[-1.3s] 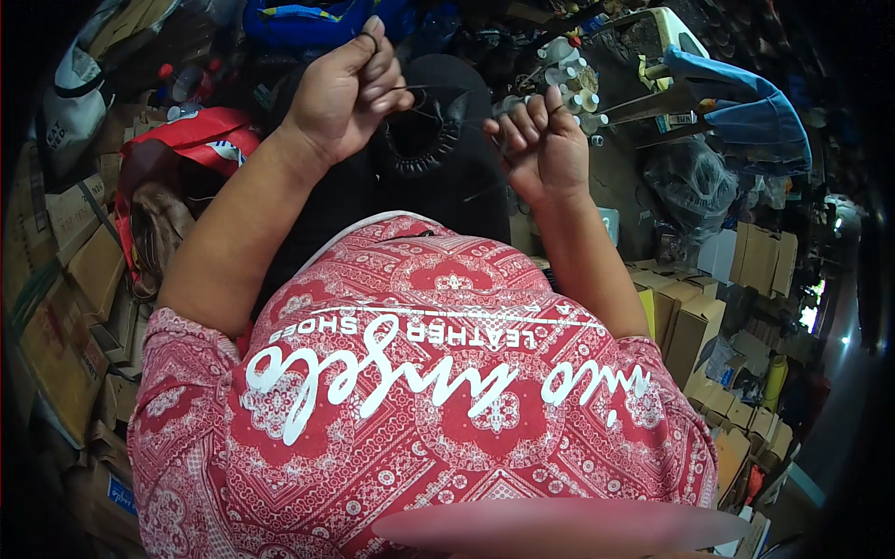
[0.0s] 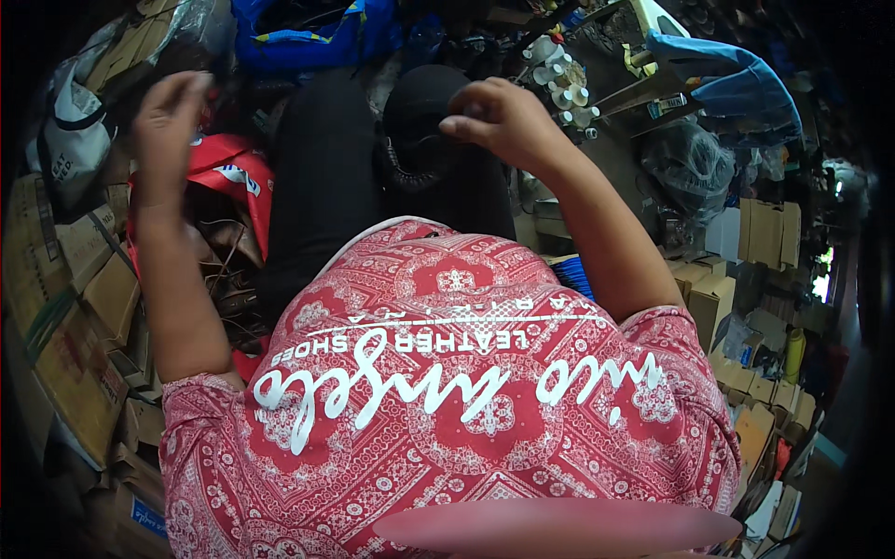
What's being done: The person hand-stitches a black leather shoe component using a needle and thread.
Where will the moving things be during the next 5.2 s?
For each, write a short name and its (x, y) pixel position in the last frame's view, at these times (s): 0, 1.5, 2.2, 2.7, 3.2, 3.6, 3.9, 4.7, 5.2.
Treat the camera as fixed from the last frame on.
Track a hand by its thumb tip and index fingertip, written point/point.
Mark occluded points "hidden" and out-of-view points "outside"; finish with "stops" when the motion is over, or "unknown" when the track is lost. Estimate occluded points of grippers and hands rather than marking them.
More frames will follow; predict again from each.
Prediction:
sewing needle with black thread: hidden (457, 130) (455, 131) (460, 141) (456, 143) (410, 112) (383, 159) (437, 138) (435, 145)
left hand: (204, 82)/(208, 76) (432, 122)/(450, 118) (439, 123)/(454, 121) (446, 136)/(462, 129) (445, 142)/(460, 134) (391, 120)/(418, 113) (353, 170)/(371, 154) (402, 142)/(418, 133) (406, 144)/(423, 138)
right hand: (446, 122)/(465, 118) (497, 143)/(477, 129) (489, 143)/(470, 130) (494, 146)/(474, 138) (480, 161)/(467, 148) (478, 165)/(462, 150) (478, 174)/(459, 152) (485, 161)/(460, 145) (483, 148)/(459, 144)

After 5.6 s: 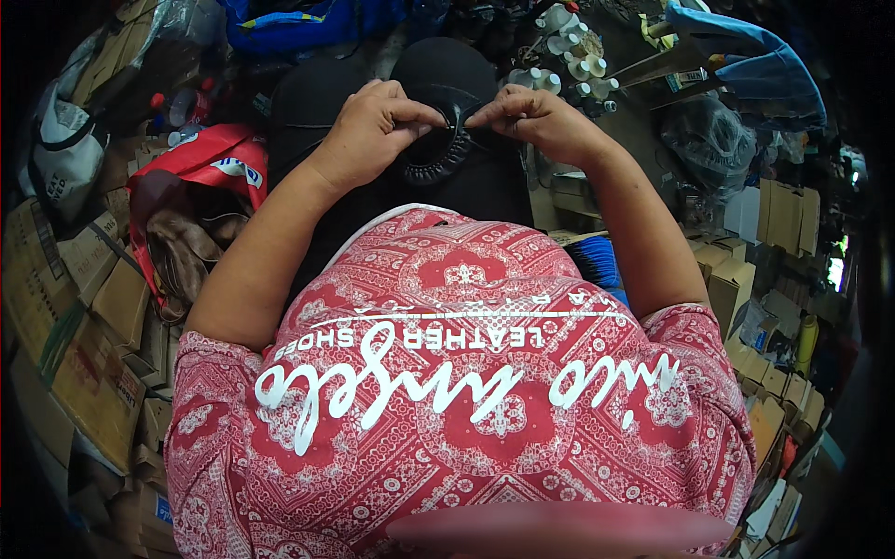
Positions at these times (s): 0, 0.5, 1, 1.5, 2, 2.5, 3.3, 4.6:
black leather shoe piece: (436, 144) (433, 144) (436, 149) (430, 142) (441, 141) (419, 133) stops
sewing needle with black thread: (450, 127) (442, 123) (455, 122) (476, 113) (499, 83) (454, 116) (564, 52) (454, 95)
left hand: (420, 129)/(438, 121) (416, 133)/(433, 116) (440, 129)/(443, 115) (413, 124)/(414, 117) (432, 122)/(432, 115) (376, 138)/(380, 135) (362, 118)/(375, 125) (443, 109)/(444, 98)
right hand: (496, 131)/(470, 124) (486, 138)/(465, 121) (466, 125)/(462, 116) (489, 116)/(493, 116) (514, 69)/(518, 61) (504, 125)/(496, 120) (635, 13)/(611, 20) (485, 102)/(469, 94)

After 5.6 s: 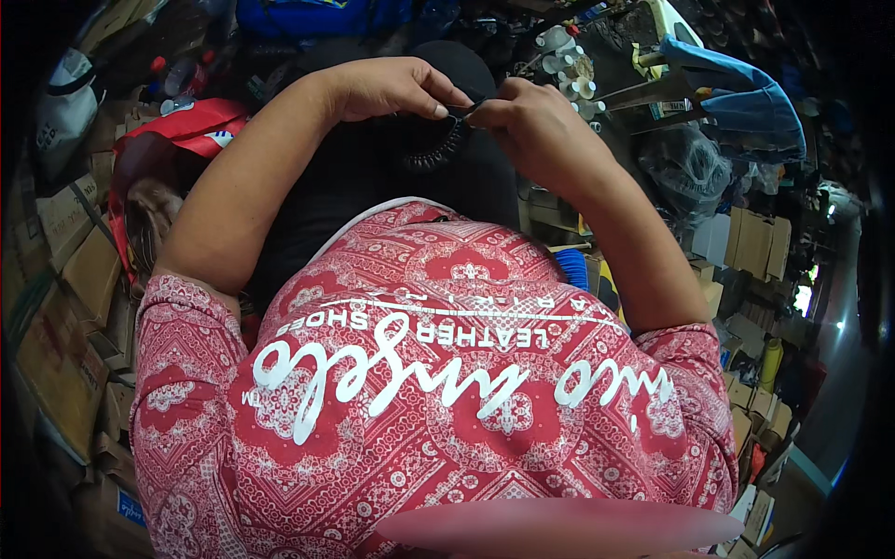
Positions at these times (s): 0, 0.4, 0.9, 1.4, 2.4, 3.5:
sewing needle with black thread: (467, 113) (460, 100) (458, 112) (344, 100) (509, 101) (365, 130)
left hand: (442, 121)/(470, 109) (451, 107)/(469, 91) (449, 110)/(455, 103) (340, 53)/(353, 49) (343, 7)/(356, 51) (340, 118)/(347, 94)
right hand: (505, 130)/(477, 120) (493, 110)/(481, 109) (474, 121)/(468, 113) (479, 121)/(490, 108) (561, 125)/(545, 109) (607, 104)/(607, 83)

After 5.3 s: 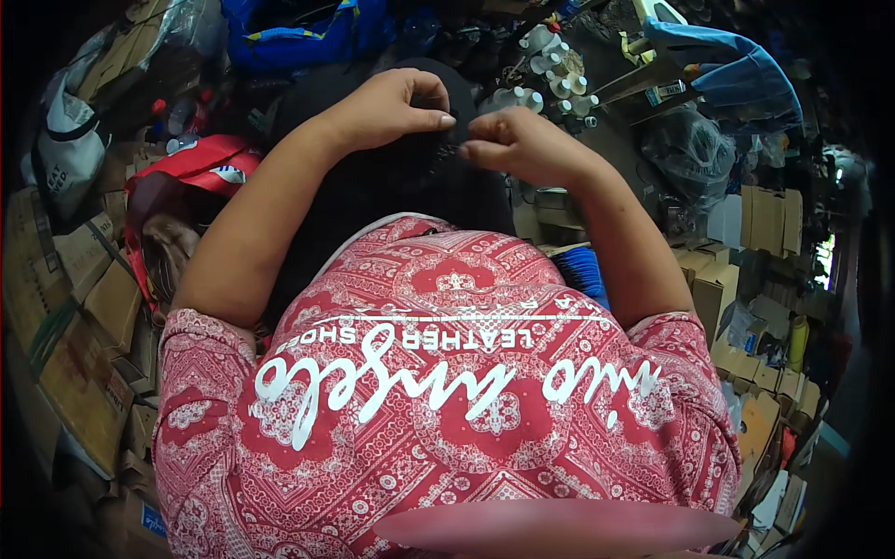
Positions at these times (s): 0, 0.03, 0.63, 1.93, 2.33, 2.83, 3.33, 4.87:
sewing needle with black thread: (459, 148) (463, 150) (471, 159) (459, 141) (457, 139) (468, 140) (469, 140) (398, 123)
left hand: (447, 115)/(444, 108) (450, 119)/(446, 113) (446, 132)/(450, 125) (437, 127)/(456, 124) (443, 127)/(458, 124) (453, 135)/(469, 127) (451, 134)/(469, 124) (137, 34)/(158, 10)
right hand: (460, 147)/(482, 157) (468, 154)/(491, 162) (497, 166)/(526, 185) (488, 168)/(476, 148) (485, 163)/(475, 147) (498, 149)/(479, 141) (499, 151)/(477, 141) (473, 171)/(453, 145)

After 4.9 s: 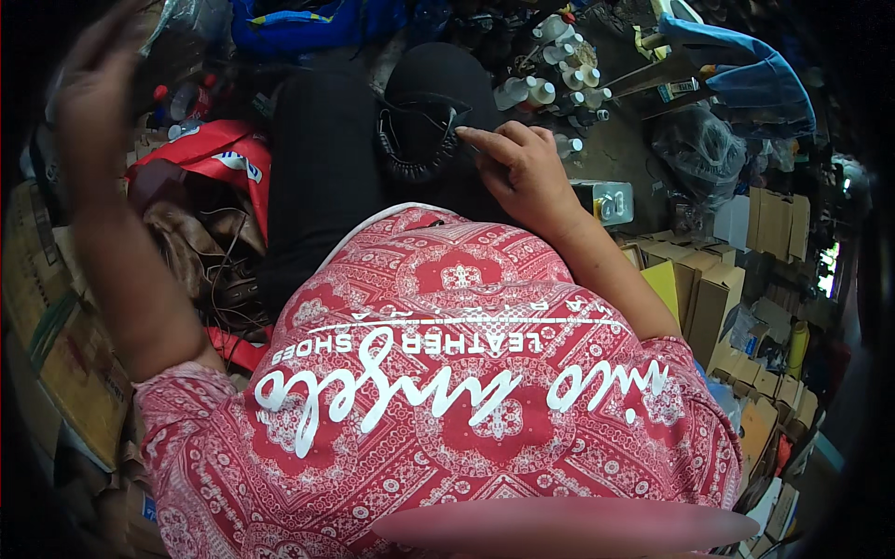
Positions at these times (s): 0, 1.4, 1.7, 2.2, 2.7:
sewing needle with black thread: (408, 112) hidden (443, 126) (446, 128) (429, 127)
right hand: (484, 163)/(464, 135) (506, 141)/(475, 132) (509, 142)/(475, 130) (503, 145)/(469, 130) (480, 150)/(461, 132)

